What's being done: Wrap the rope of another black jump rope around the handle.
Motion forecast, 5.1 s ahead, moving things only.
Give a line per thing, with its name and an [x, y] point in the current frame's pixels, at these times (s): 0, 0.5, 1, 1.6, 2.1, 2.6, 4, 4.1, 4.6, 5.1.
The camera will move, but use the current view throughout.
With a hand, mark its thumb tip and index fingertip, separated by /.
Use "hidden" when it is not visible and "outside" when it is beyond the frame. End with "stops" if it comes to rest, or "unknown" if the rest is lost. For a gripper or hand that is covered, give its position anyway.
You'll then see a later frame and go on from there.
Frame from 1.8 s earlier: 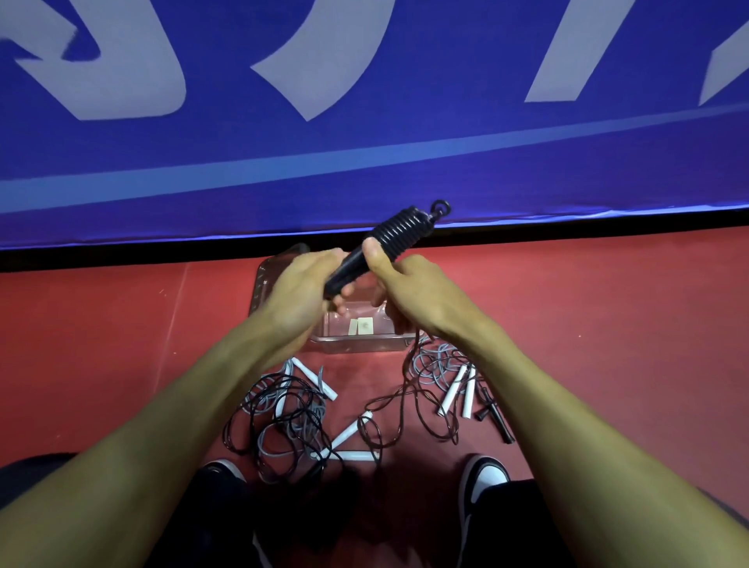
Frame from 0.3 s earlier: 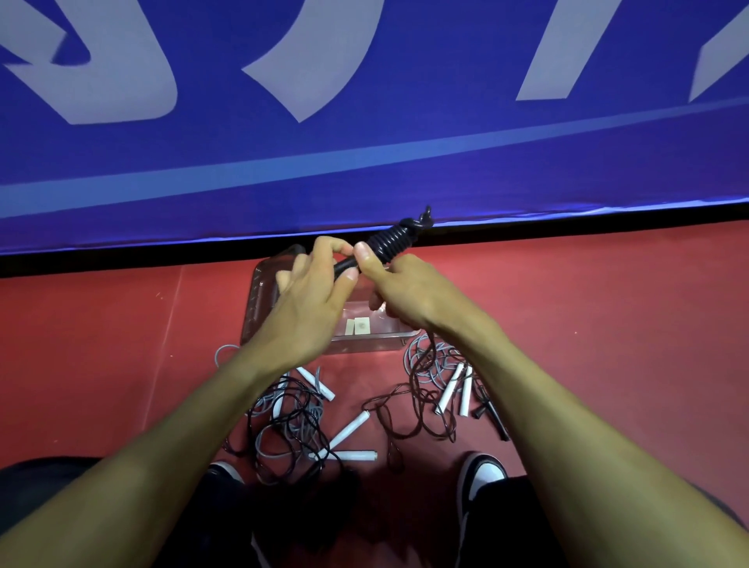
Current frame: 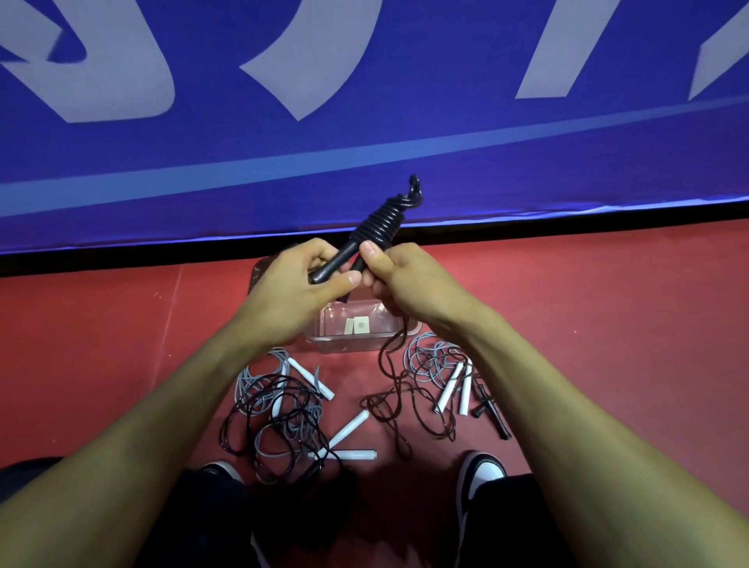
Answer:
black jump rope with slim handles: [374, 231] [384, 221] [373, 231] [380, 233] [366, 228] [343, 223] [386, 225] [380, 221] [358, 241] [346, 231]
left hand: [360, 277]/[349, 273] [357, 248]/[350, 266] [359, 268]/[344, 255] [363, 268]/[345, 276] [348, 259]/[330, 236] [356, 272]/[357, 261] [349, 255]/[359, 268] [352, 261]/[359, 266] [346, 291]/[335, 265] [356, 251]/[348, 263]
right hand: [360, 241]/[369, 287] [350, 226]/[373, 281] [349, 238]/[366, 288] [346, 234]/[365, 296] [347, 240]/[360, 300] [338, 244]/[356, 310] [362, 227]/[370, 294] [357, 228]/[369, 288] [332, 264]/[366, 317] [352, 282]/[370, 314]

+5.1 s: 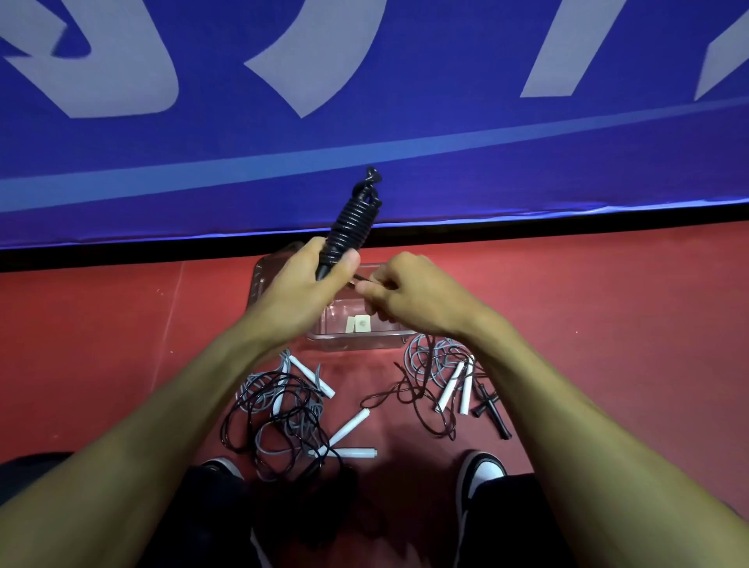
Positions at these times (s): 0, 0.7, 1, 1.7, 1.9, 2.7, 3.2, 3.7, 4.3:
black jump rope with slim handles: [350, 228] [339, 246] [340, 242] [356, 258] [346, 259] [353, 251] [332, 257] [326, 250] [347, 259]
left hand: [359, 249]/[351, 261] [355, 287]/[324, 260] [359, 290]/[335, 251] [366, 291]/[350, 262] [352, 292]/[322, 261] [352, 274]/[364, 269] [367, 275]/[338, 257] [350, 269]/[326, 255] [356, 279]/[359, 267]
right hand: [355, 280]/[373, 313] [352, 293]/[350, 314] [348, 293]/[367, 324] [362, 282]/[359, 308] [365, 291]/[376, 323] [366, 277]/[365, 309] [357, 282]/[357, 311] [364, 275]/[372, 313] [352, 286]/[369, 308]

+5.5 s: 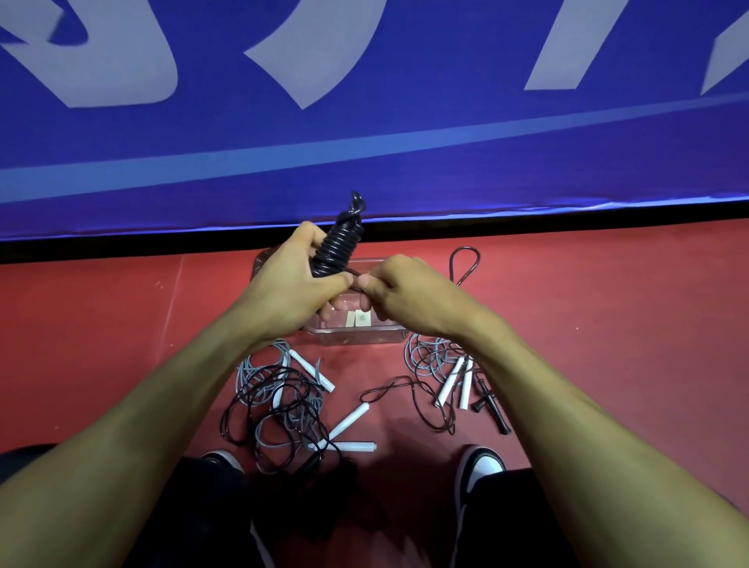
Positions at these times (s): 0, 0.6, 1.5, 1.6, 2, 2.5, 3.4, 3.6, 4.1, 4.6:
black jump rope with slim handles: [336, 248] [343, 252] [337, 252] [333, 258] [342, 256] [328, 252] [329, 260] [338, 264] [329, 259] [330, 253]
left hand: [348, 274]/[332, 256] [378, 270]/[349, 260] [364, 275]/[351, 268] [373, 291]/[349, 263] [359, 264]/[364, 259] [358, 285]/[326, 256] [378, 290]/[346, 261] [363, 280]/[358, 265] [365, 283]/[336, 252] [368, 267]/[351, 249]
right hand: [356, 272]/[367, 308] [375, 275]/[379, 307] [354, 288]/[363, 306] [354, 290]/[369, 304] [359, 278]/[376, 300] [350, 285]/[381, 302] [369, 265]/[383, 302] [378, 270]/[377, 297] [362, 278]/[378, 289] [375, 274]/[374, 307]

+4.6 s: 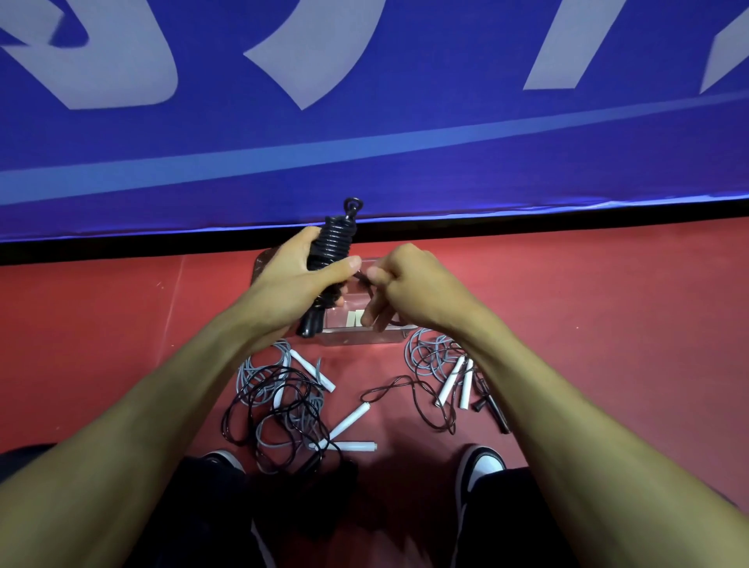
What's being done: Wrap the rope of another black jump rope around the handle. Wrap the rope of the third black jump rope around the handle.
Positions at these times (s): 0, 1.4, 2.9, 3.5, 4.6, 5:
black jump rope with slim handles: [330, 253] [341, 256] [385, 454] [381, 507] hidden hidden
black jump rope with thick handles: [277, 430] [277, 430] [277, 430] [277, 430] [277, 430] [294, 440]
left hand: [367, 267]/[350, 249] [365, 264]/[359, 243] [387, 476]/[382, 454] [374, 529]/[368, 507] [338, 469]/[340, 459] [303, 471]/[307, 459]
right hand: [375, 273]/[374, 306] [385, 265]/[370, 270] [390, 473]/[399, 464] [381, 530]/[397, 515] [372, 454]/[374, 443] [350, 451]/[345, 445]

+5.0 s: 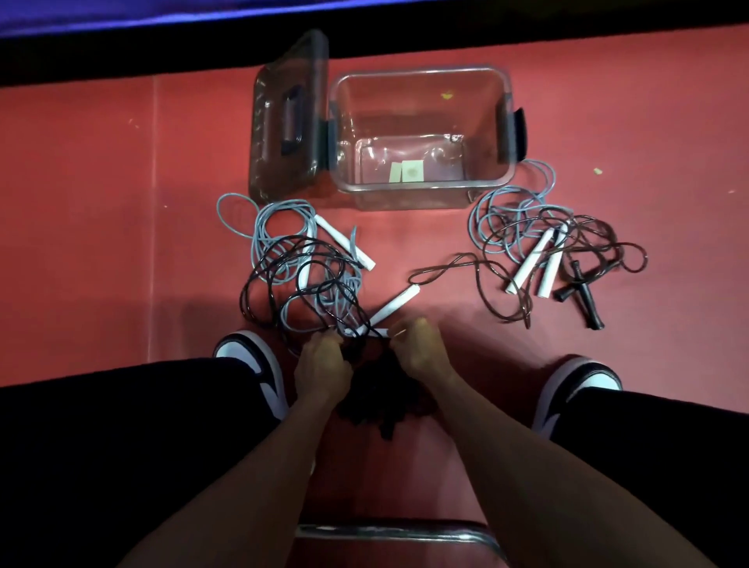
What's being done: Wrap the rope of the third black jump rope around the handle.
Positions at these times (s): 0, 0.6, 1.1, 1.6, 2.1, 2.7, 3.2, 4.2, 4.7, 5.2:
black jump rope with thick handles: [328, 328] [337, 329] [334, 297] [352, 209] [437, 119] [423, 184] [339, 153] [362, 110] [352, 34] [381, 97]
left hand: [341, 362]/[345, 348] [347, 355]/[361, 346] [336, 305]/[326, 302] [359, 216]/[364, 237] [468, 49]/[505, 109] [511, 65]/[507, 99] outside/[455, 19] outside outside outside
right hand: [397, 343]/[391, 334] [363, 337]/[368, 332] [352, 297]/[360, 309] [343, 155]/[352, 219] outside outside outside outside outside outside

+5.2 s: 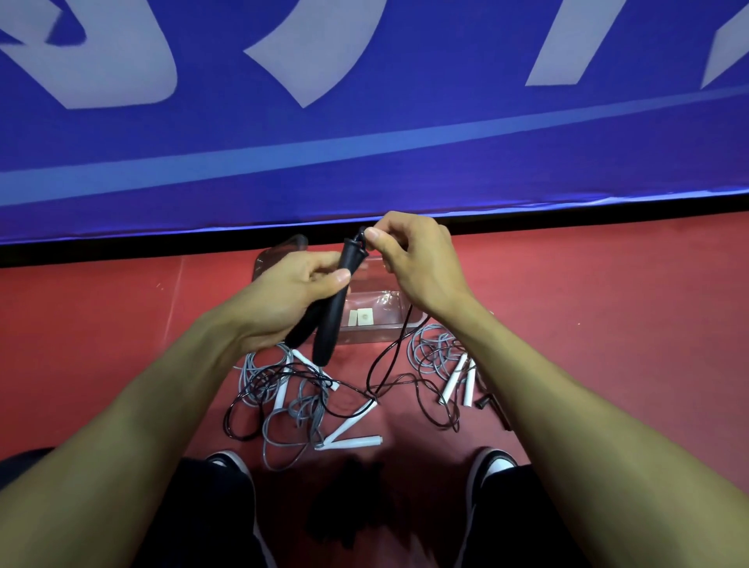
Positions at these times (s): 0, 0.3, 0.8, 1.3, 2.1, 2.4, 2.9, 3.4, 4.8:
black jump rope with thick handles: [329, 302] [327, 288] [318, 276] [330, 285] [328, 283] [324, 271] [352, 266] [349, 288] [334, 271]
left hand: [351, 277]/[368, 278] [366, 286]/[347, 280] [350, 259]/[325, 288] [342, 253]/[369, 250] [363, 257]/[360, 246] [341, 274]/[332, 266] [340, 283]/[339, 281] [368, 276]/[369, 277] [359, 294]/[347, 272]
right hand: [367, 227]/[372, 250] [350, 236]/[354, 256] [356, 235]/[359, 251] [376, 213]/[373, 239] [361, 225]/[361, 262] [351, 260]/[366, 292] [350, 233]/[354, 292] [365, 206]/[378, 267] [356, 221]/[386, 273]

